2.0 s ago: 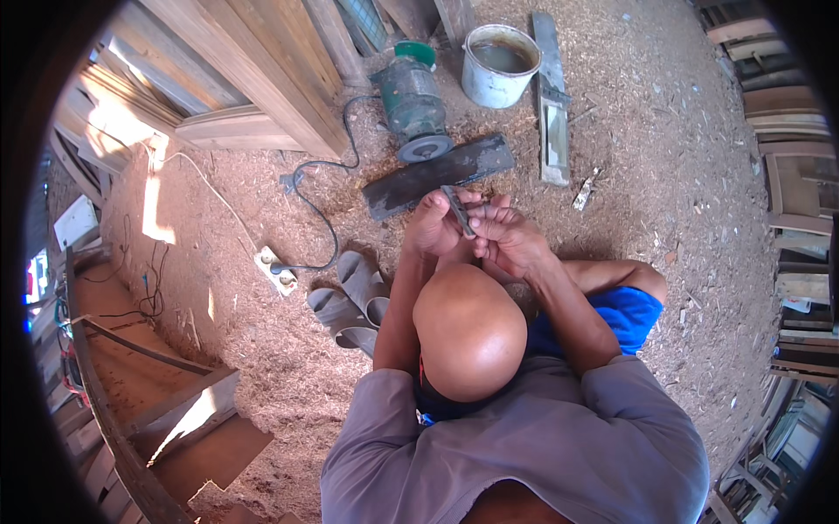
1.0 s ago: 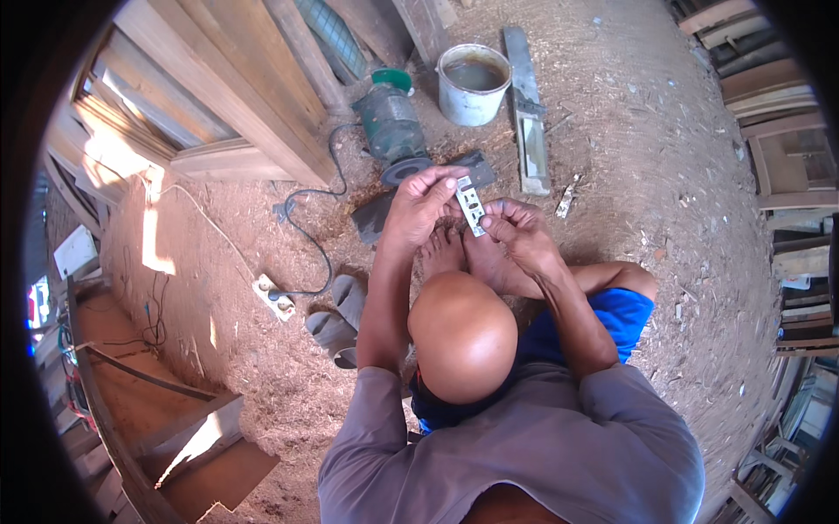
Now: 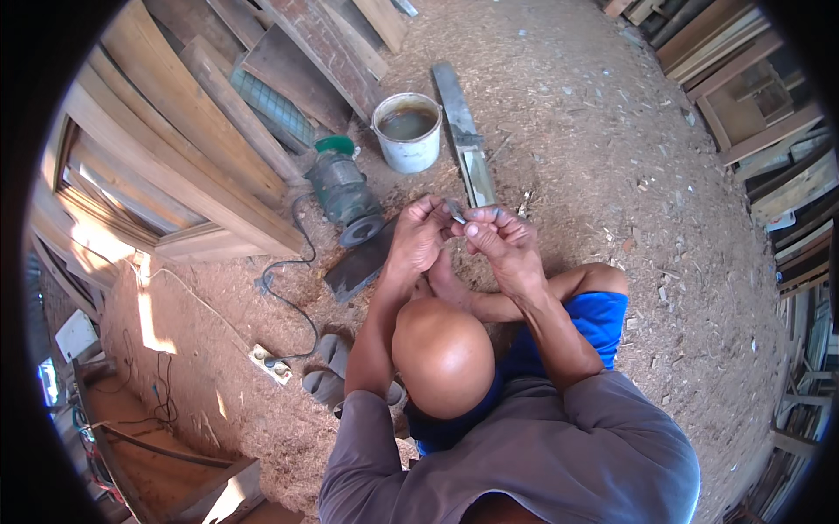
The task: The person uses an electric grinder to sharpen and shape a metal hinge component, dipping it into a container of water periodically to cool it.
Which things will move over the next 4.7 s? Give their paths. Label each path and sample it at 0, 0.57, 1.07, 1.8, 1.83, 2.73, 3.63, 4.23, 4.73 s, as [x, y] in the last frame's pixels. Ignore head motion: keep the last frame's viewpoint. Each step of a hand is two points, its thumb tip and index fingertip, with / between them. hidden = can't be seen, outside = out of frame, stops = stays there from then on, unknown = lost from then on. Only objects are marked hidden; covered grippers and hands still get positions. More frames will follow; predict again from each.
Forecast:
slotted flat metal plate: [455, 211] [450, 215] [438, 216] [394, 244] [394, 250] [376, 248] [374, 247] [378, 244] [382, 242]
left hand: [446, 204]/[450, 206] [441, 209]/[444, 211] [430, 212]/[434, 214] [382, 258]/[382, 260] [380, 263]/[381, 264] [364, 258]/[364, 258] [362, 253]/[364, 254] [367, 249]/[366, 250] [371, 247]/[371, 249]
right hand: [469, 229]/[467, 217] [465, 228]/[461, 218] [452, 231]/[451, 221] [406, 241]/[406, 238] [404, 245]/[405, 241] [385, 242]/[388, 239] [386, 240]/[387, 241] [390, 236]/[390, 237] [393, 234]/[394, 235]

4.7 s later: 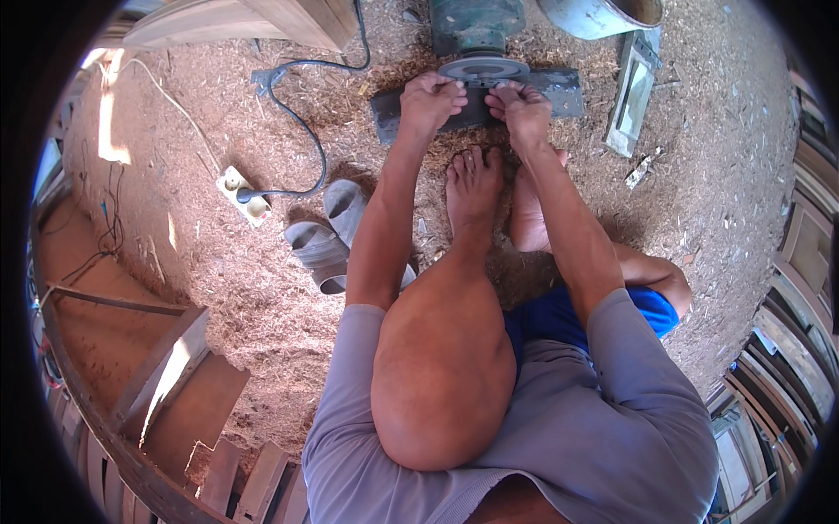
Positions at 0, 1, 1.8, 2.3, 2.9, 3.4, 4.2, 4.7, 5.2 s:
slotted flat metal plate: [477, 85] [476, 84] [475, 85] [473, 84] [469, 83] [462, 82] [457, 128] [511, 145] [501, 147]
left hand: [458, 83]/[455, 84] [457, 81]/[454, 83] [456, 81]/[453, 82] [456, 82]/[451, 82] [447, 82]/[446, 82] [439, 83]/[439, 83] [433, 115]/[439, 101] [503, 129]/[505, 106] [478, 151]/[515, 123]
right hand: [499, 85]/[500, 86] [498, 86]/[499, 86] [498, 86]/[499, 86] [495, 84]/[497, 86] [490, 84]/[491, 86] [480, 83]/[481, 84] [490, 141]/[481, 135] [521, 166]/[517, 159] [517, 166]/[510, 160]

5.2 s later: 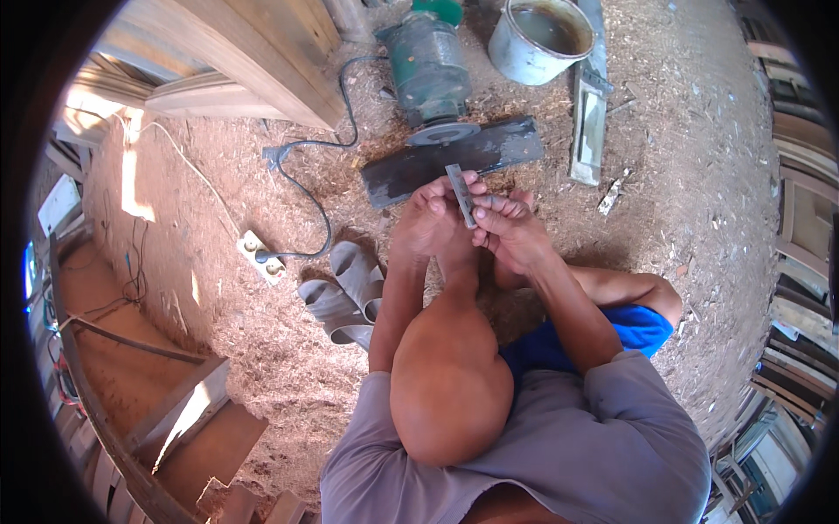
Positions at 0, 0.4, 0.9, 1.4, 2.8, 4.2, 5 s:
slotted flat metal plate: [461, 196] [443, 197] [447, 199] [446, 202] [540, 25] hidden hidden
left hand: [438, 201]/[470, 174] [429, 200]/[458, 183] [434, 199]/[460, 185] [427, 196]/[455, 188] [402, 230]/[428, 210] [427, 240]/[444, 221] [273, 172]/[264, 175]
right hand: [479, 211]/[473, 207] [461, 212]/[456, 205] [466, 213]/[461, 206] [464, 216]/[458, 210] [543, 34]/[546, 39] [591, 83]/[595, 77] [599, 130]/[602, 121]

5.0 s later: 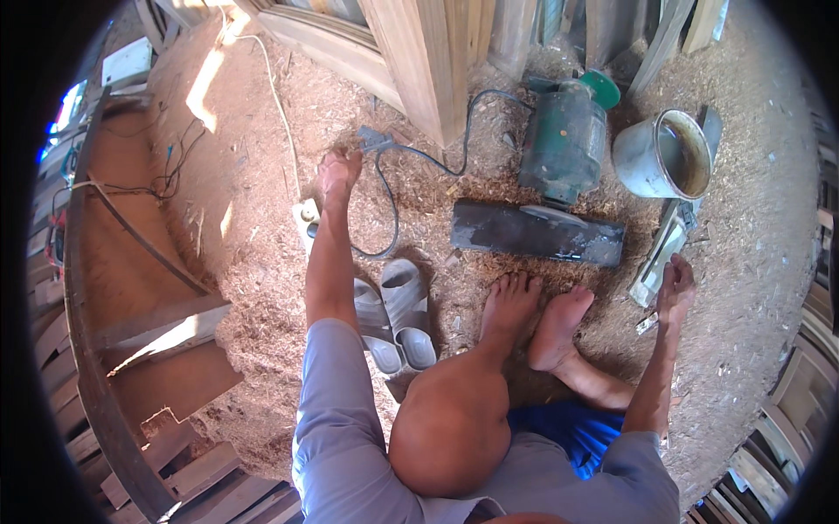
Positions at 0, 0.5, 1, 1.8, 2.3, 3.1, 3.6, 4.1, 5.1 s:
slotted flat metal plate: [371, 144] [375, 139] [397, 205] [539, 259] [667, 136] [687, 158] [608, 228] [542, 299] [524, 324]
left hand: [360, 153]/[348, 150] [374, 147]/[368, 138] [390, 207]/[386, 202] [508, 258]/[512, 243] [489, 285]/[500, 259] [482, 285]/[491, 262] [518, 302]/[528, 282] [519, 268]/[519, 269] [506, 290]/[528, 285]
right hand: [671, 265]/[676, 257] [666, 262]/[669, 254] [598, 256]/[598, 244] [552, 261]/[555, 256] [669, 144]/[672, 131] [679, 163]/[681, 155] [608, 229]/[610, 225] [558, 311]/[554, 297] [526, 316]/[515, 309]

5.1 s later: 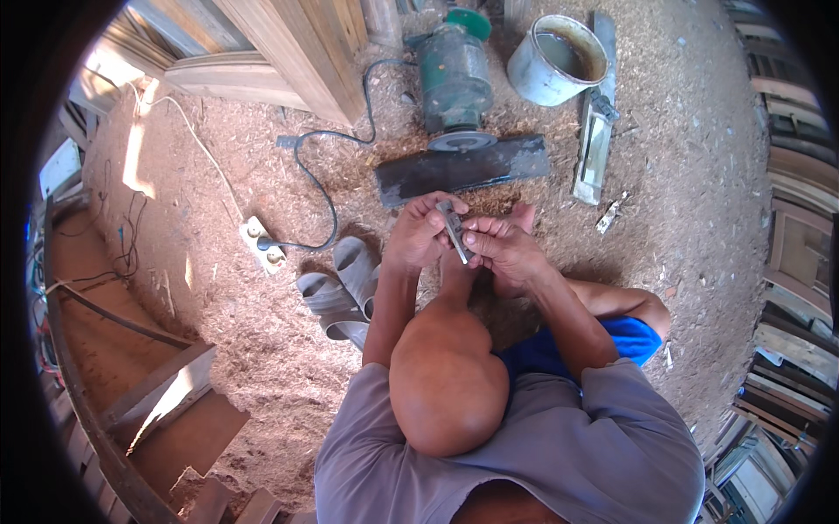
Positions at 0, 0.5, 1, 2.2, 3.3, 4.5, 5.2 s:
slotted flat metal plate: [455, 232] [463, 216] [545, 220] [562, 207] [553, 215] [514, 200] [471, 167]
left hand: [434, 214]/[456, 207] [447, 214]/[457, 193] [541, 186]/[543, 196] [549, 186]/[550, 191] [532, 191]/[550, 186] [486, 204]/[485, 200] [452, 173]/[449, 173]
right hand: [465, 236]/[455, 235] [472, 228]/[464, 223] [553, 232]/[541, 219] [575, 243]/[578, 223] [564, 255]/[570, 228] [538, 209]/[531, 213] [483, 171]/[484, 169]

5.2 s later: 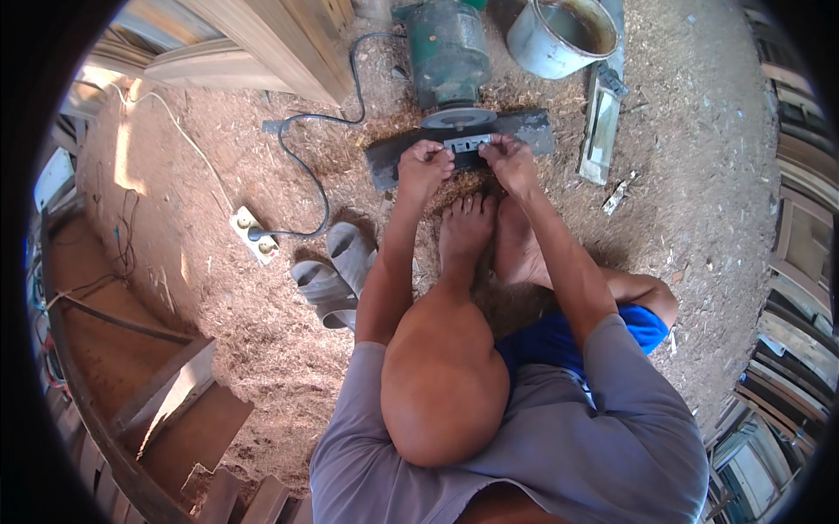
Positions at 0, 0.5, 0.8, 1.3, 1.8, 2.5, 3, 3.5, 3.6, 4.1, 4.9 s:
slotted flat metal plate: [468, 144] [459, 134] stops
left hand: [447, 151]/[445, 150] [439, 138]/[439, 139] stops
right hand: [481, 148]/[482, 146] [473, 138]/[478, 137] stops

